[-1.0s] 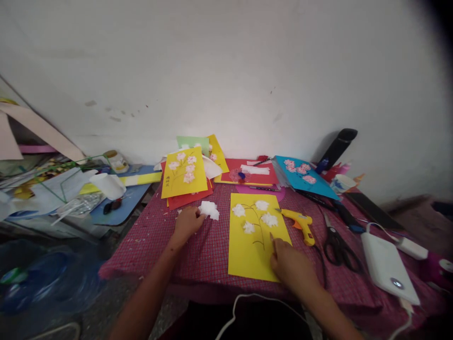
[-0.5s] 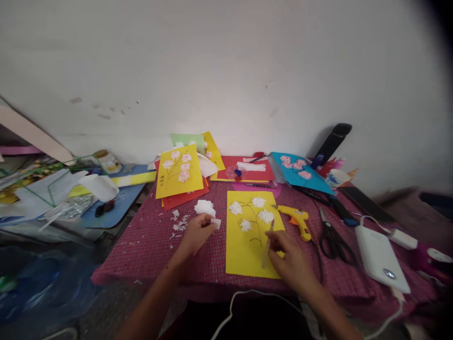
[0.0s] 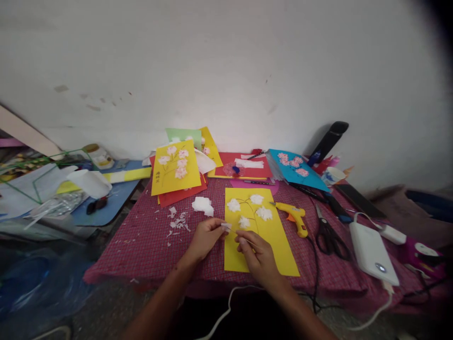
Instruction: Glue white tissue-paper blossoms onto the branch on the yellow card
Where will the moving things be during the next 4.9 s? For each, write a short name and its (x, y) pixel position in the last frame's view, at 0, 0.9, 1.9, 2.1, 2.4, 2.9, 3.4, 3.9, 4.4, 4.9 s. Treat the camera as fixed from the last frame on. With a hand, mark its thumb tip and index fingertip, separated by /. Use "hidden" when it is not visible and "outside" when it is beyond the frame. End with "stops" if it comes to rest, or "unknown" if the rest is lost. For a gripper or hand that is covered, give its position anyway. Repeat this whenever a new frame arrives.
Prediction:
thin wooden stick tool: (248, 242) (256, 232) (251, 230) (245, 221) (236, 199) (234, 199) (234, 200) (231, 201) (230, 200) (239, 198)
small white tissue square: (226, 228) (230, 236) (234, 248) (231, 237) (232, 211) hidden hidden hidden hidden hidden
left hand: (229, 227)/(229, 226) (230, 238)/(231, 232) (235, 252)/(239, 248) (232, 238)/(236, 236) (230, 214)/(235, 215) (234, 216)/(236, 218) (233, 220)/(236, 223) (232, 223)/(239, 224) (232, 224)/(240, 225) (228, 218)/(236, 217)
right hand: (242, 241)/(236, 234) (249, 230)/(243, 233) (239, 235)/(243, 242) (235, 224)/(237, 227) (231, 203)/(234, 211) (235, 206)/(236, 211) (236, 209)/(238, 213) (233, 209)/(237, 214) (233, 208)/(237, 213) (239, 198)/(237, 201)

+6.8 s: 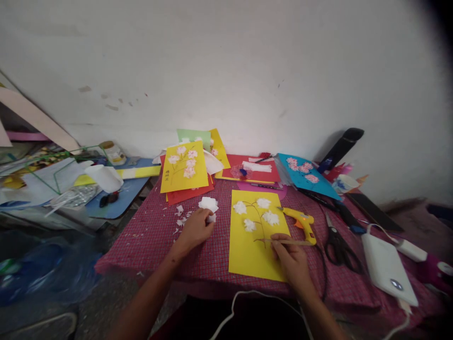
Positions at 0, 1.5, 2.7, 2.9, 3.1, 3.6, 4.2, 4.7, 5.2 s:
thin wooden stick tool: (286, 242) (266, 250) (265, 250) (263, 247) (262, 239) (242, 205) (237, 204) stops
small white tissue square: (212, 218) (234, 233) (240, 258) (240, 259) (241, 252) (239, 221) hidden hidden hidden
left hand: (211, 222)/(213, 219) (231, 235)/(229, 235) (239, 260)/(240, 261) (240, 263)/(243, 264) (238, 257)/(244, 257) (235, 228)/(238, 225) (235, 223)/(238, 220) stops
right hand: (273, 240)/(272, 239) (251, 247)/(248, 241) (255, 252)/(252, 252) (251, 249)/(254, 257) (250, 240)/(250, 241) (237, 209)/(239, 215) (237, 211)/(240, 217) (241, 212)/(242, 219) (240, 213)/(240, 218)

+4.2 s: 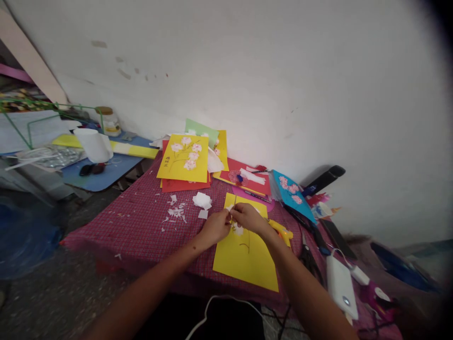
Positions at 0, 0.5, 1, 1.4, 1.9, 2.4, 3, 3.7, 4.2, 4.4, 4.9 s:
thin wooden stick tool: (234, 206) (234, 206) (233, 209) (235, 209) (234, 208) (233, 208) (266, 230) (272, 250) (262, 264) (263, 268) (261, 264)
small white tissue square: (203, 214) (203, 214) (203, 214) (203, 214) (203, 214) (203, 214) (203, 214) (204, 211) (224, 236) (229, 240) (230, 245)
left hand: (226, 223)/(230, 221) (227, 223)/(230, 221) (227, 225)/(230, 222) (228, 225)/(231, 224) (230, 225)/(231, 229) (232, 225)/(231, 227) (225, 225)/(231, 224) (206, 215)/(205, 216) (228, 236)/(225, 237) (233, 240)/(230, 242) (232, 252)/(233, 247)
right hand: (232, 212)/(233, 218) (235, 214)/(234, 220) (234, 215)/(233, 220) (235, 215)/(235, 220) (235, 216)/(235, 221) (233, 215)/(233, 220) (262, 228)/(260, 227) (265, 249)/(262, 246) (258, 263)/(255, 257) stops

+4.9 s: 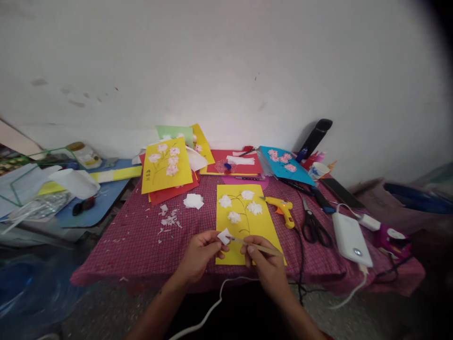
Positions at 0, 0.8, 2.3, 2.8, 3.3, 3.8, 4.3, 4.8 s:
thin wooden stick tool: (255, 246) (256, 251) (219, 205) (219, 207) (219, 208) hidden hidden hidden
small white tissue square: (225, 237) (229, 256) hidden hidden hidden hidden hidden hidden
left hand: (225, 243)/(227, 239) (232, 259)/(232, 263) (224, 219)/(225, 222) unknown
right hand: (249, 246)/(246, 242) (252, 247)/(249, 246) (222, 212)/(223, 212) stops

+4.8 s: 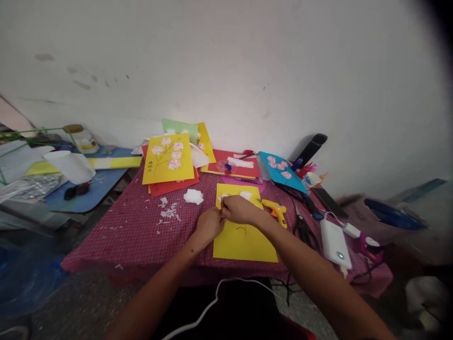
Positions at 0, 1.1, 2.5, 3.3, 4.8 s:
left hand: (223, 217)/(221, 218) (223, 217)/(222, 217) (221, 217)/(225, 216) (220, 220)/(228, 216) (223, 224)/(228, 225)

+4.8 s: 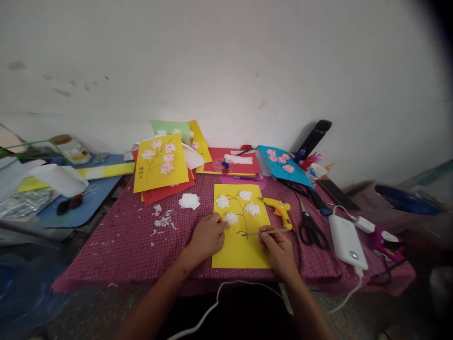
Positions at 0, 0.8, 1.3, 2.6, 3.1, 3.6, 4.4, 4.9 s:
thin wooden stick tool: (263, 232) (264, 233) (265, 233) (267, 244) (268, 247) (266, 246) stops
left hand: (221, 230)/(227, 230) (223, 232)/(230, 229) (218, 231)/(227, 231) (221, 239)/(228, 226) (212, 241)/(217, 234) (214, 242)/(218, 241) (198, 246)/(196, 257) unknown
right hand: (262, 233)/(260, 231) (262, 232)/(260, 232) (264, 233)/(261, 231) (267, 248)/(261, 236) (270, 254)/(262, 242) (270, 250)/(263, 240) (269, 245)/(262, 241) (268, 246)/(262, 242)

